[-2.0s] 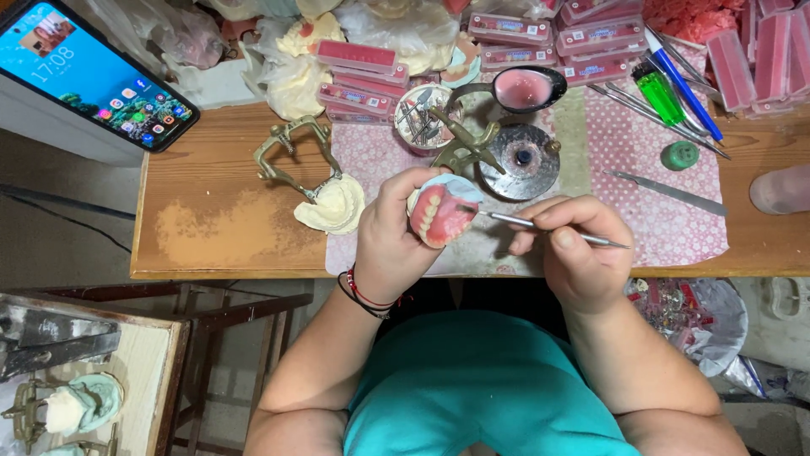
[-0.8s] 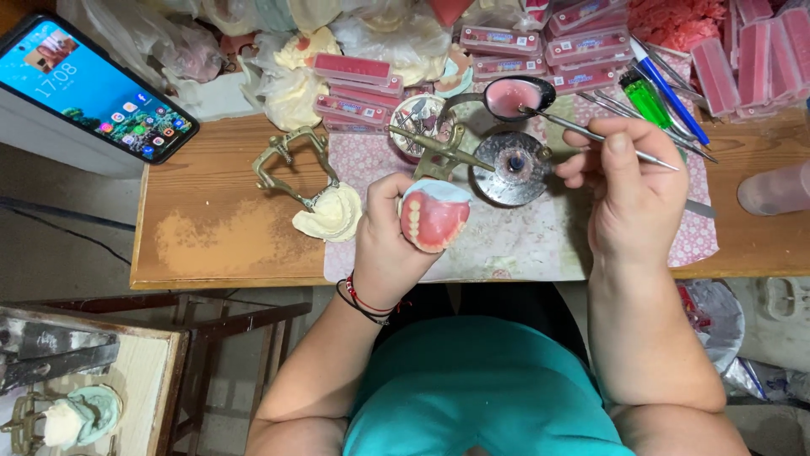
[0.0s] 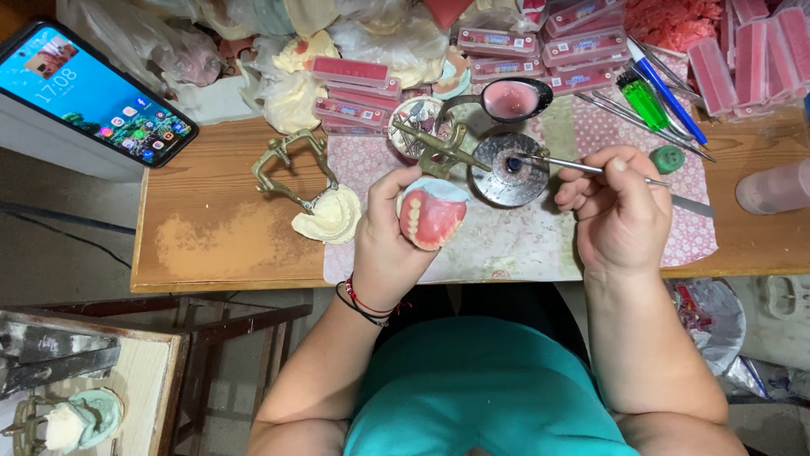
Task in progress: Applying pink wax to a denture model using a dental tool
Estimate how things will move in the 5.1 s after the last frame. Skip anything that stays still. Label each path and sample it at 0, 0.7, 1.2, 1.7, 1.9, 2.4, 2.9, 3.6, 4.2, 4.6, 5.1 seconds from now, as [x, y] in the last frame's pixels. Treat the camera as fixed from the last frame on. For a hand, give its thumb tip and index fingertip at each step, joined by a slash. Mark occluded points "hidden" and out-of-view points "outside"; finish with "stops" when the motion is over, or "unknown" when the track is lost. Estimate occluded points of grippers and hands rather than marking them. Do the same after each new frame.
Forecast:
pink wax denture model on brass articulator arm: [434, 209] [435, 214] [436, 214] [435, 214] [436, 213] [435, 214] [434, 213] [434, 213] [425, 211] stops
metal dental wax spatula: [589, 168] [579, 193] [538, 228] [530, 233] [531, 231] [531, 234] [537, 238] [533, 253] [583, 186] stops
right hand: [609, 164]/[593, 165] [599, 188]/[585, 186] [556, 238]/[534, 226] [549, 243]/[524, 233] [547, 243]/[523, 231] [549, 243]/[523, 233] [555, 248]/[531, 239] [545, 262]/[521, 251] [597, 177]/[585, 178] stops

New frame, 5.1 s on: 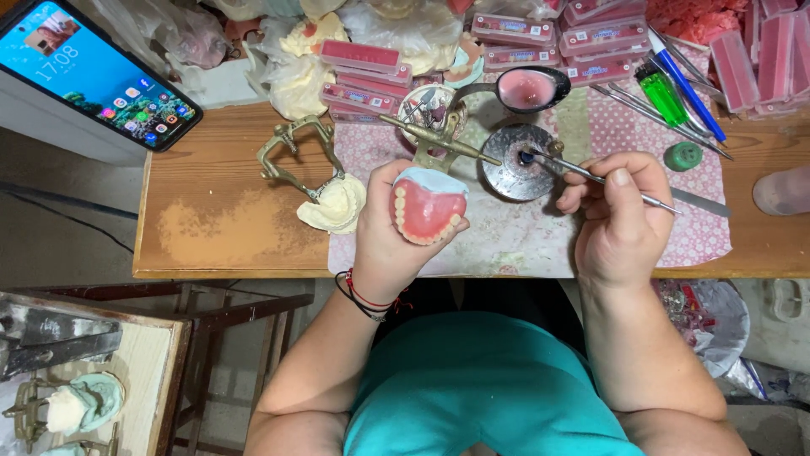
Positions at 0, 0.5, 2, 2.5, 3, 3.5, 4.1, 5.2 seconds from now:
metal dental wax spatula: [600, 180] [601, 182] [530, 275] [564, 259] [594, 176] [596, 177] [597, 179] [613, 125]
left hand: [463, 226]/[411, 170] [447, 221]/[408, 167] [448, 218]/[407, 167] [446, 218]/[406, 166] [456, 224]/[411, 167] [452, 226]/[412, 166] [451, 223]/[423, 168] [464, 229]/[413, 171]
right hand: [614, 171]/[601, 171] [613, 174]/[603, 174] [536, 288]/[513, 275] [569, 270]/[549, 255] [600, 178]/[588, 167] [607, 177]/[597, 171] [605, 179]/[596, 171] [629, 122]/[609, 114]

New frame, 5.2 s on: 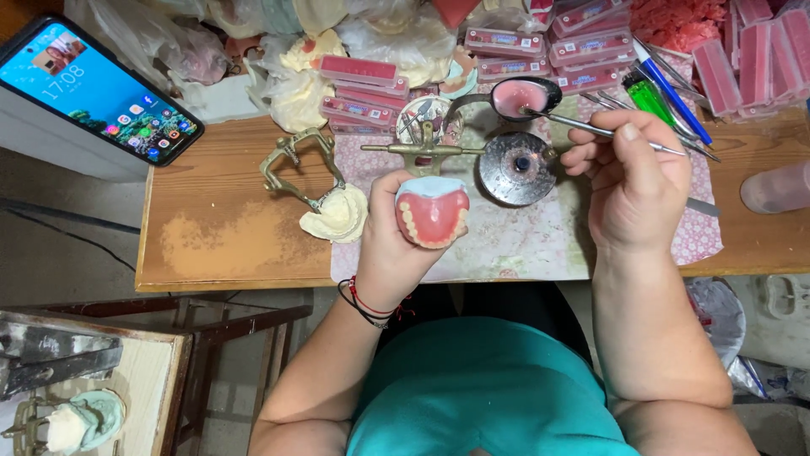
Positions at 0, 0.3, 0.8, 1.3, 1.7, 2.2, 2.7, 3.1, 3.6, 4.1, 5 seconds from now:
metal dental wax spatula: [604, 132] [601, 133] [601, 136] [597, 167] [568, 211] [527, 237] [535, 230] [535, 237] [533, 244] [528, 250] [531, 257]
left hand: [463, 235]/[413, 179] [463, 237]/[414, 179] [443, 235]/[420, 167] [446, 226]/[424, 169] [454, 229]/[439, 168] [468, 231]/[442, 167] [457, 228]/[441, 168] [463, 227]/[440, 168] stops
right hand: [619, 128]/[600, 121] [617, 129]/[596, 121] [626, 135]/[603, 127] [621, 165]/[603, 161] [594, 212]/[573, 207] [541, 245]/[526, 234] [550, 240]/[536, 226] [550, 245]/[533, 234] [553, 251]/[529, 239] [549, 256]/[521, 249] [546, 266]/[526, 255]

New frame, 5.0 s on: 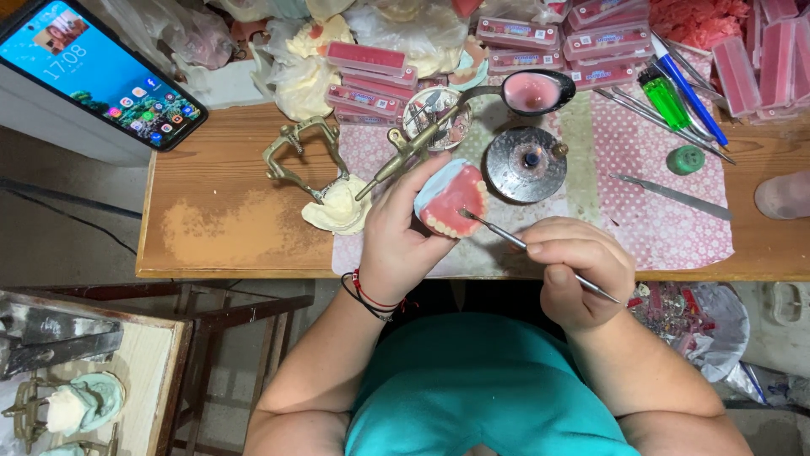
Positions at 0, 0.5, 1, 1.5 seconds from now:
right hand: [555, 265]/[534, 253] [542, 272]/[518, 247] [541, 282]/[517, 261] [538, 280]/[513, 261]

